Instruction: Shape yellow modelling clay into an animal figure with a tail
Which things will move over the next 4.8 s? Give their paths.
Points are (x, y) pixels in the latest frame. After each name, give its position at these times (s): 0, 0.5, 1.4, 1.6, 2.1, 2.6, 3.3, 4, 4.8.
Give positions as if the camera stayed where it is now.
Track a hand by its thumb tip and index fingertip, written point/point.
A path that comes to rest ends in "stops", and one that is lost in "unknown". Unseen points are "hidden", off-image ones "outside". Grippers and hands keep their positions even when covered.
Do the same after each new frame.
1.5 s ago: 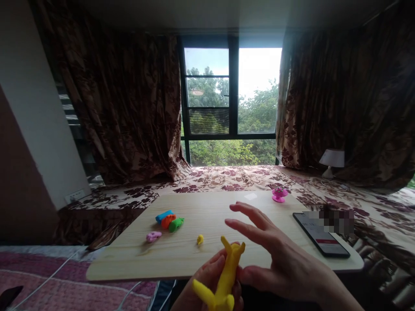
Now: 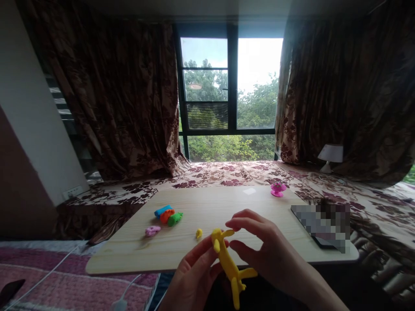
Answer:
yellow clay animal figure: (230, 263) (223, 277) (224, 247) (226, 243) (232, 237) (248, 234) (244, 235) (236, 233) (234, 241)
left hand: (219, 245)/(222, 231) (220, 250)/(222, 233) (228, 244)/(230, 229) (233, 244)/(234, 228) (227, 241)/(234, 233) (201, 234)/(203, 223) (227, 249)/(226, 233) (207, 240)/(212, 224) (210, 244)/(219, 239)
right hand: (235, 242)/(227, 229) (236, 248)/(227, 245) (252, 241)/(245, 223) (241, 241)/(235, 228) (247, 235)/(242, 223) (265, 233)/(255, 227) (259, 233)/(251, 226) (254, 236)/(247, 229) (253, 241)/(246, 235)

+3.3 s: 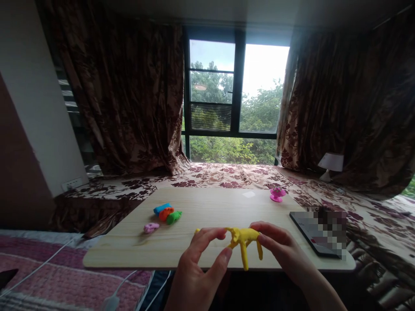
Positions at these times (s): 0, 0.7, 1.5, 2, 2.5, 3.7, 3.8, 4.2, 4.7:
yellow clay animal figure: (245, 236) (236, 234) (235, 241) (235, 241) (236, 241) (242, 228) (242, 228) (241, 227) (235, 219)
left hand: (228, 249)/(228, 233) (208, 239)/(214, 223) (211, 243)/(220, 239) (214, 244)/(223, 236) (214, 244)/(220, 230) (207, 242)/(208, 233) (206, 241)/(208, 233) (201, 242)/(203, 234) (227, 257)/(226, 242)
right hand: (259, 236)/(251, 228) (254, 238)/(247, 231) (253, 242)/(246, 236) (253, 243)/(247, 237) (253, 243)/(247, 236) (259, 220)/(255, 219) (262, 218)/(258, 216) (244, 232)/(240, 226) (237, 221)/(234, 218)

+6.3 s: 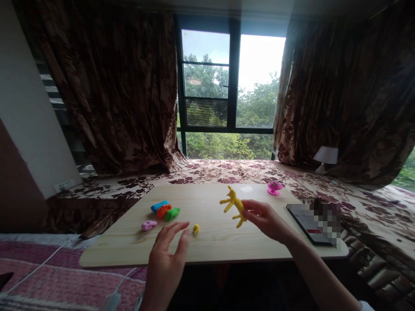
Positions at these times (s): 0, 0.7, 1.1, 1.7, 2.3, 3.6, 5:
yellow clay lump: (196, 229) (196, 229) (196, 229) (196, 229) (222, 238) (237, 250) (243, 254)
left hand: (188, 234)/(189, 226) (184, 235)/(185, 231) (185, 235)/(186, 232) (197, 227)/(196, 223) (219, 238)/(218, 233) (234, 245)/(239, 242) (238, 250)/(241, 249)
right hand: (243, 213)/(234, 206) (233, 207)/(231, 202) unknown

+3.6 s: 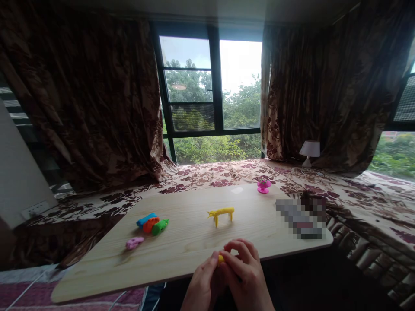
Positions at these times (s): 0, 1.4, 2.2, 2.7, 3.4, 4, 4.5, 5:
yellow clay lump: (221, 258) (226, 262) (223, 259) (221, 257) (221, 257) (208, 250) (191, 230) (189, 229)
small yellow clay piece: hidden hidden hidden hidden hidden (243, 227) (238, 228) (217, 244)
left hand: (221, 253)/(227, 248) (224, 257)/(228, 255) (214, 252)/(222, 240) (220, 252)/(226, 241) (223, 255)/(225, 251) (209, 251)/(208, 242) (191, 231)/(192, 226) (218, 247)/(223, 241)
right hand: (226, 265)/(217, 258) (229, 266)/(223, 264) (217, 258)/(211, 261) (227, 253)/(220, 250) (228, 262)/(220, 265) (242, 227)/(241, 225) (242, 225)/(237, 225) (221, 246)/(220, 250)

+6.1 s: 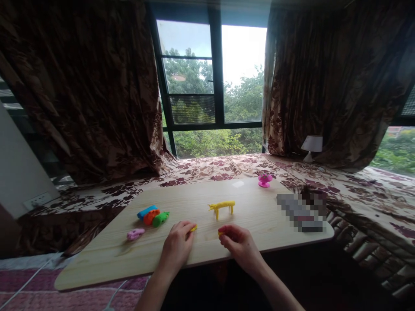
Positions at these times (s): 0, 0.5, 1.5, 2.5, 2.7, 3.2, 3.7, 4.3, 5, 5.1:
yellow clay animal figure: (222, 206) (222, 206) (222, 206) (222, 206) (222, 206) (222, 206) (222, 206) (217, 222) (216, 230) (216, 230)
yellow clay lump: (193, 229) (215, 238) (191, 219) (171, 219) stops
small yellow clay piece: (220, 234) (219, 236) (237, 223) hidden hidden (224, 243) (211, 248) (168, 234) hidden hidden
left hand: (193, 230)/(199, 225) (213, 242)/(218, 236) (194, 216)/(195, 213) (223, 242)/(228, 238) (222, 240)/(227, 237) (223, 241)/(230, 244) (211, 252)/(210, 239) (191, 230)/(192, 215) (202, 238)/(206, 229) (203, 238)/(205, 231)
right hand: (220, 235)/(218, 233) (221, 240)/(217, 233) (238, 226)/(234, 221) (227, 244)/(220, 242) (226, 247)/(218, 243) (228, 246)/(223, 250) (229, 213)/(221, 203) (221, 226)/(209, 221) (220, 234)/(203, 230) (220, 234)/(203, 230)

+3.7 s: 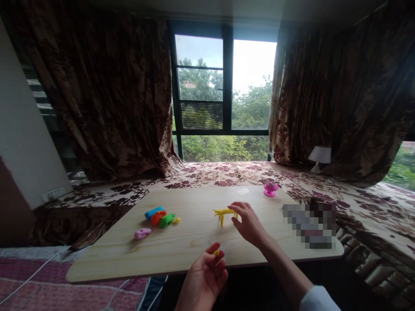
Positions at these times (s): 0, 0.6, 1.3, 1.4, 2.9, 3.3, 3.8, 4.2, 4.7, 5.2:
yellow clay animal figure: (226, 212) (225, 227) (225, 234) (225, 235) (227, 213) (231, 212) stops
small yellow clay piece: (217, 253) (179, 234) hidden hidden hidden hidden (205, 263) hidden hidden hidden
left hand: (217, 257)/(216, 244) (201, 232)/(201, 218) (211, 241)/(214, 232) (212, 241)/(214, 235) (201, 268)/(201, 249) (211, 264)/(215, 247) (198, 248)/(210, 234) (194, 249)/(215, 237) (180, 246)/(208, 230) (179, 246)/(206, 228)
right hand: (235, 219)/(227, 208) (229, 232)/(217, 226) (229, 239)/(213, 233) (229, 239)/(213, 233) (232, 217)/(224, 205) (209, 272)/(200, 275) (212, 264)/(205, 270) (202, 272)/(191, 256) (199, 273)/(191, 250) (191, 295)/(188, 257)

